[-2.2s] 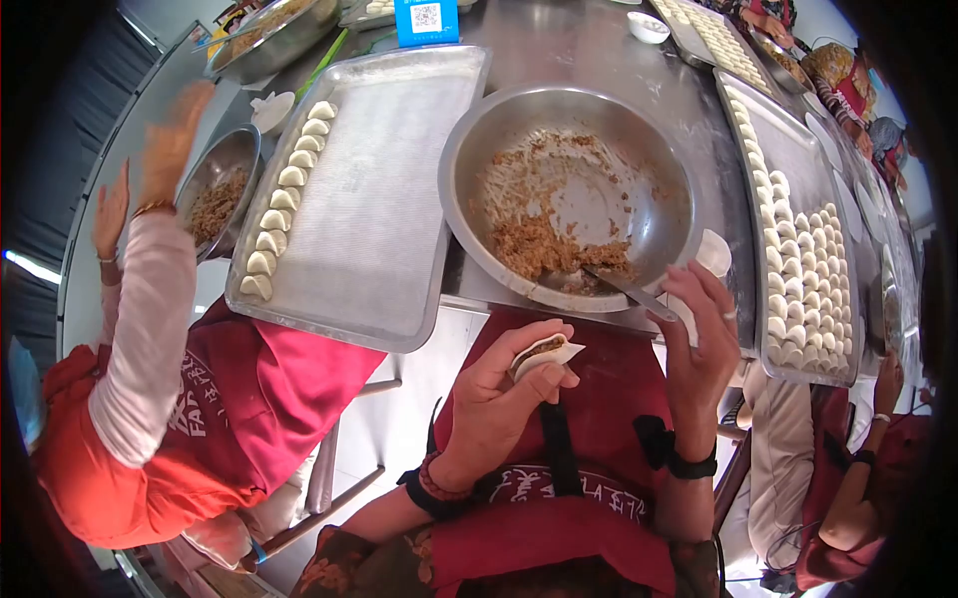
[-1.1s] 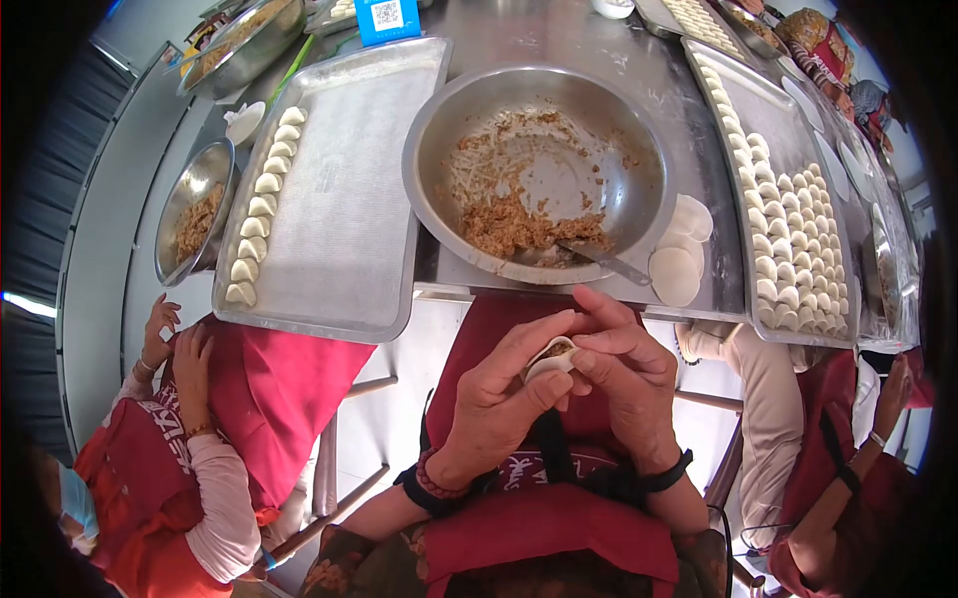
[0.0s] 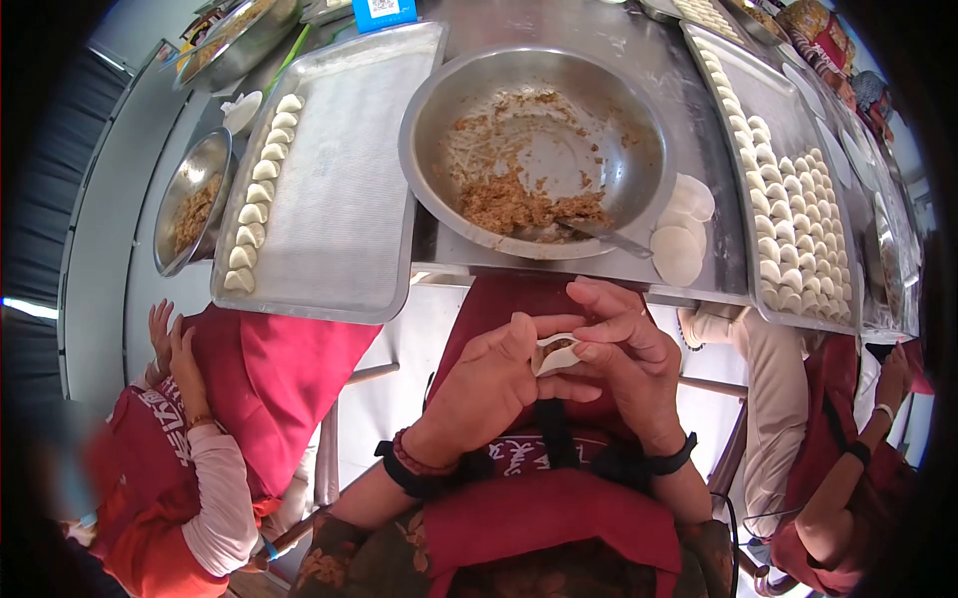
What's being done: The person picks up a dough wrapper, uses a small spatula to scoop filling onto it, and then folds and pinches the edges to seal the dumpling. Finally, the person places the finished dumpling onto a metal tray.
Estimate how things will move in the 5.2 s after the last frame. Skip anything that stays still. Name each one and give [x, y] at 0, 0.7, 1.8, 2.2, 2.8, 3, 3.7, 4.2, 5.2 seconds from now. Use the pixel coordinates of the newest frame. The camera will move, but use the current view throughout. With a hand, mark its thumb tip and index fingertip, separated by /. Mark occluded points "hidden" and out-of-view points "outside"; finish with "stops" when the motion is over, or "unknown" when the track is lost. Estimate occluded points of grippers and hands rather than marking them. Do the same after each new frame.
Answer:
filled dumpling: [555, 354] [542, 369] [546, 333] [555, 325] [555, 349] [547, 351] [554, 347] [569, 366] [567, 356]
left hand: [517, 315]/[580, 319] [518, 311]/[575, 330] [500, 288]/[580, 304] [570, 358]/[569, 293] [569, 368]/[582, 328] [572, 365]/[585, 324] [574, 365]/[587, 331] [576, 384]/[597, 367] [574, 373]/[590, 348]
right hand: [576, 355]/[580, 338] [562, 364]/[560, 347] [563, 338]/[568, 327] [565, 344]/[573, 319] [555, 367]/[552, 325] [559, 363]/[560, 338] [564, 365]/[559, 335] [569, 381]/[551, 358] [554, 380]/[547, 345]

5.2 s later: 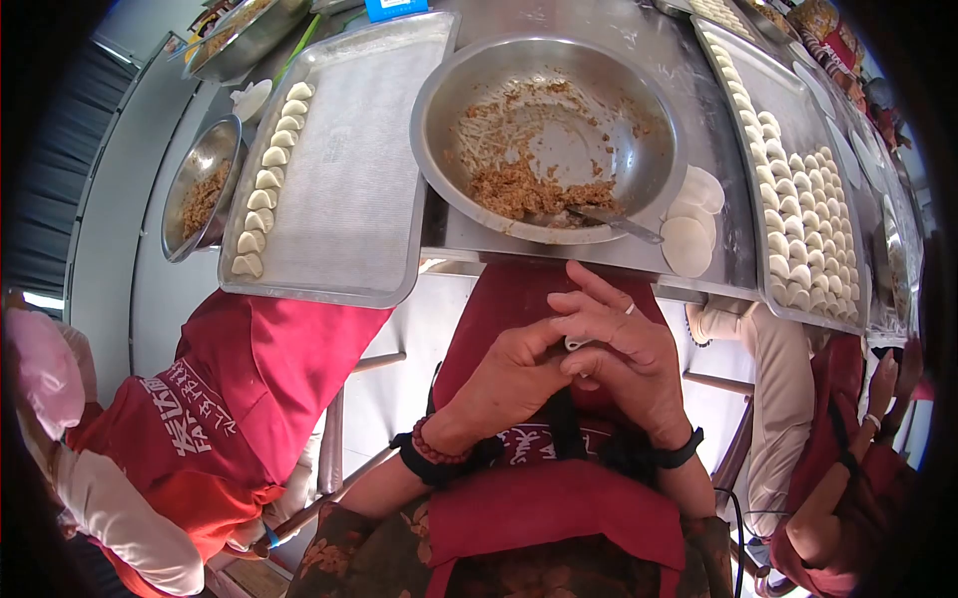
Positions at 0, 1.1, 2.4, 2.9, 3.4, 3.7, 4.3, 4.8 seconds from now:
filled dumpling: [576, 342] [572, 335] [580, 333] [587, 328] [586, 318] [577, 308] [581, 317] [575, 320]
left hand: [583, 359]/[599, 335] [579, 356]/[591, 312] [551, 307]/[595, 293] [563, 315]/[596, 293] [546, 299]/[591, 277] [541, 287]/[590, 257] [533, 291]/[580, 261] [523, 297]/[576, 263]
right hand: [563, 366]/[557, 330] [570, 364]/[571, 328] [580, 372]/[590, 308] [583, 354]/[587, 328] [582, 354]/[596, 293] [578, 331]/[586, 290] [580, 348]/[598, 295] [587, 335]/[604, 294]

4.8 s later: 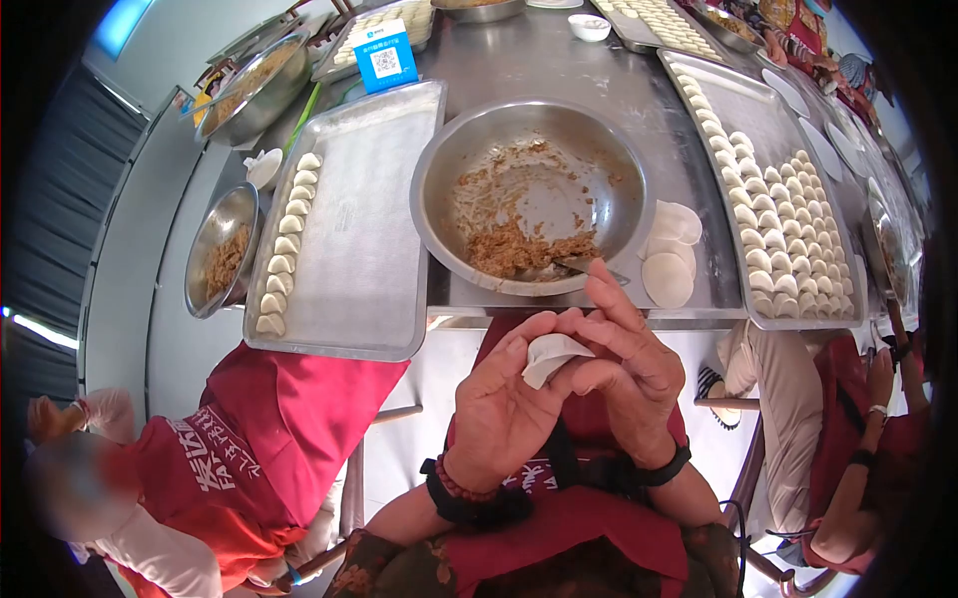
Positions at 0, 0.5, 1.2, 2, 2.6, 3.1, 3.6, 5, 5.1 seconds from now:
filled dumpling: [552, 357] [562, 360] [579, 373] [574, 385] [581, 396] [590, 380] [598, 382] [589, 372] [590, 372]
left hand: [509, 343]/[549, 311] [516, 342]/[563, 316] [537, 345]/[590, 334] [557, 350]/[598, 358] [546, 336]/[609, 348] [531, 331]/[605, 336] [547, 339]/[610, 342] [526, 336]/[592, 328] [524, 335]/[590, 327]
right hand: [564, 369]/[574, 333] [575, 376]/[585, 338] [573, 394]/[574, 374] [580, 401]/[574, 400] [584, 411]/[582, 387] [593, 399]/[595, 368] [595, 389]/[597, 360] [610, 376]/[621, 360] [608, 377]/[620, 360]

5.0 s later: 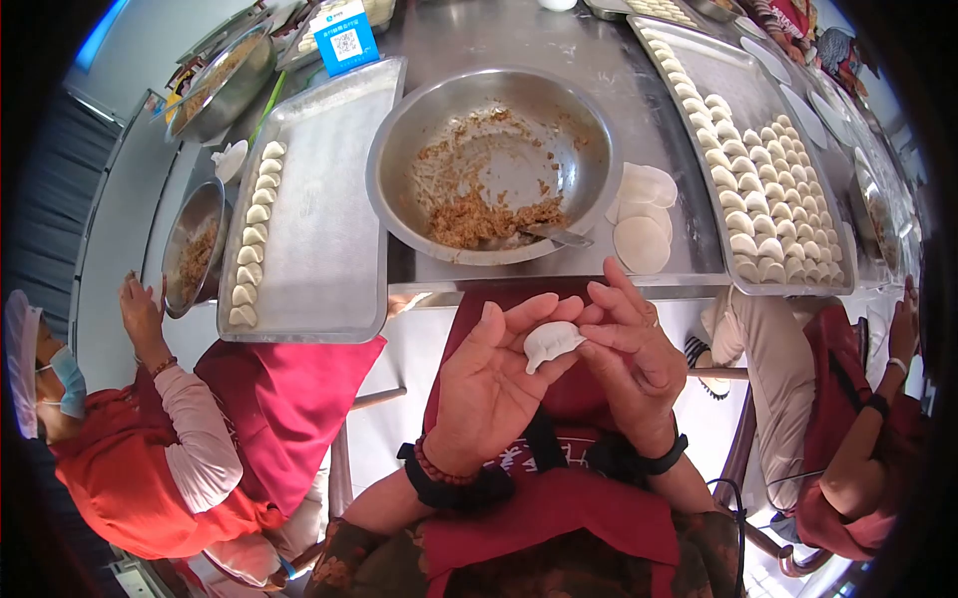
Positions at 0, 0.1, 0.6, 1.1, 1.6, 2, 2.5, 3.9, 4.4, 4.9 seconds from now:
filled dumpling: [552, 344] [555, 343] [557, 350] [556, 352] [555, 354] [576, 331] [734, 88] [707, 93] stops
left hand: [482, 307]/[553, 295] [480, 307]/[551, 295] [497, 310]/[571, 303] [510, 312]/[572, 323] [515, 292]/[578, 313] [518, 274]/[586, 299] [558, 293]/[592, 315] [554, 295]/[588, 299] [559, 297]/[585, 305] [558, 315]/[584, 316]
right hand: [578, 347]/[587, 329] [576, 348]/[587, 329] [556, 374]/[554, 348] [551, 383]/[546, 369] [575, 360]/[568, 338] [599, 331]/[590, 314] [735, 71]/[726, 69] [707, 82]/[700, 80] [687, 115]/[680, 111] [640, 175]/[646, 169]

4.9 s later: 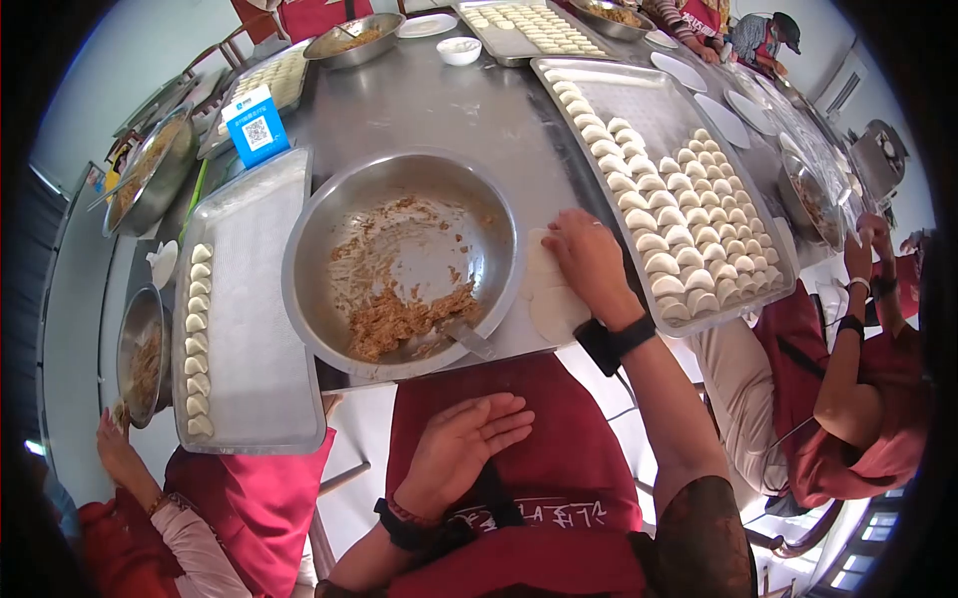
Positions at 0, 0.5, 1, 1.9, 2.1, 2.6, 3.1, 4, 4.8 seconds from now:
round dough wrapper: [554, 250] [549, 241] [558, 264] [422, 422] [419, 422] [410, 410] [411, 406] [399, 401] [386, 405]
small metal spatula: [465, 336] [465, 336] [465, 336] [465, 335] [464, 332] [474, 309] [468, 324] [458, 331] [434, 418]
left hand: [483, 405]/[510, 399] [479, 406]/[504, 399] [477, 389]/[507, 383] [401, 418]/[430, 399] [399, 412]/[420, 394] [380, 397]/[408, 381] [371, 391]/[408, 373] [340, 382]/[387, 353] [328, 389]/[379, 362]
right hand: [551, 242]/[556, 233] [543, 220]/[548, 214] [586, 243]/[576, 248] [461, 364]/[466, 335] [470, 349]/[468, 329] [484, 310]/[478, 293] [474, 320]/[472, 312] [471, 314]/[462, 315] [467, 491]/[466, 458]

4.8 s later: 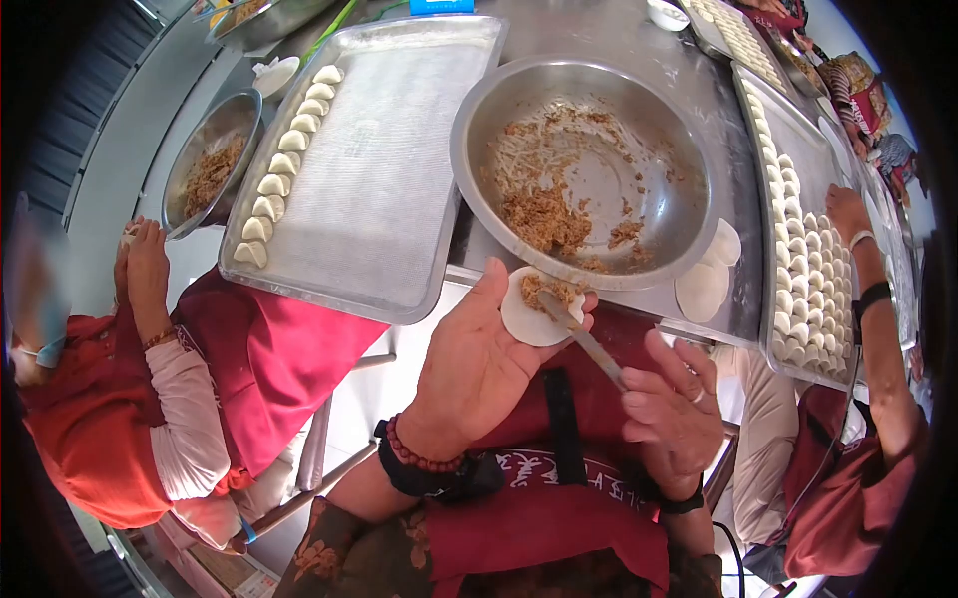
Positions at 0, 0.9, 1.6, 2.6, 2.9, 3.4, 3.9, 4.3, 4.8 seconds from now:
round dough wrapper: [542, 306] [545, 310] [544, 312] [546, 327] [535, 321] [527, 317] [537, 329] [537, 340] [565, 356]
small metal spatula: [588, 342] [609, 345] [589, 355] [572, 351] [565, 372] [598, 337] [568, 230] [557, 266] [557, 266]
left hand: [490, 261]/[558, 256] [495, 267]/[555, 255] [491, 270]/[556, 263] [490, 279]/[565, 292] [477, 275]/[556, 290] [472, 274]/[537, 278] [486, 283]/[551, 289] [490, 294]/[556, 297] [519, 307]/[578, 320]
right hand: [610, 435]/[625, 399] [625, 436]/[641, 401] [599, 445]/[610, 418] [592, 437]/[591, 426] [596, 454]/[589, 447] [645, 435]/[648, 412] [583, 235]/[580, 223] [549, 282]/[557, 235] unknown

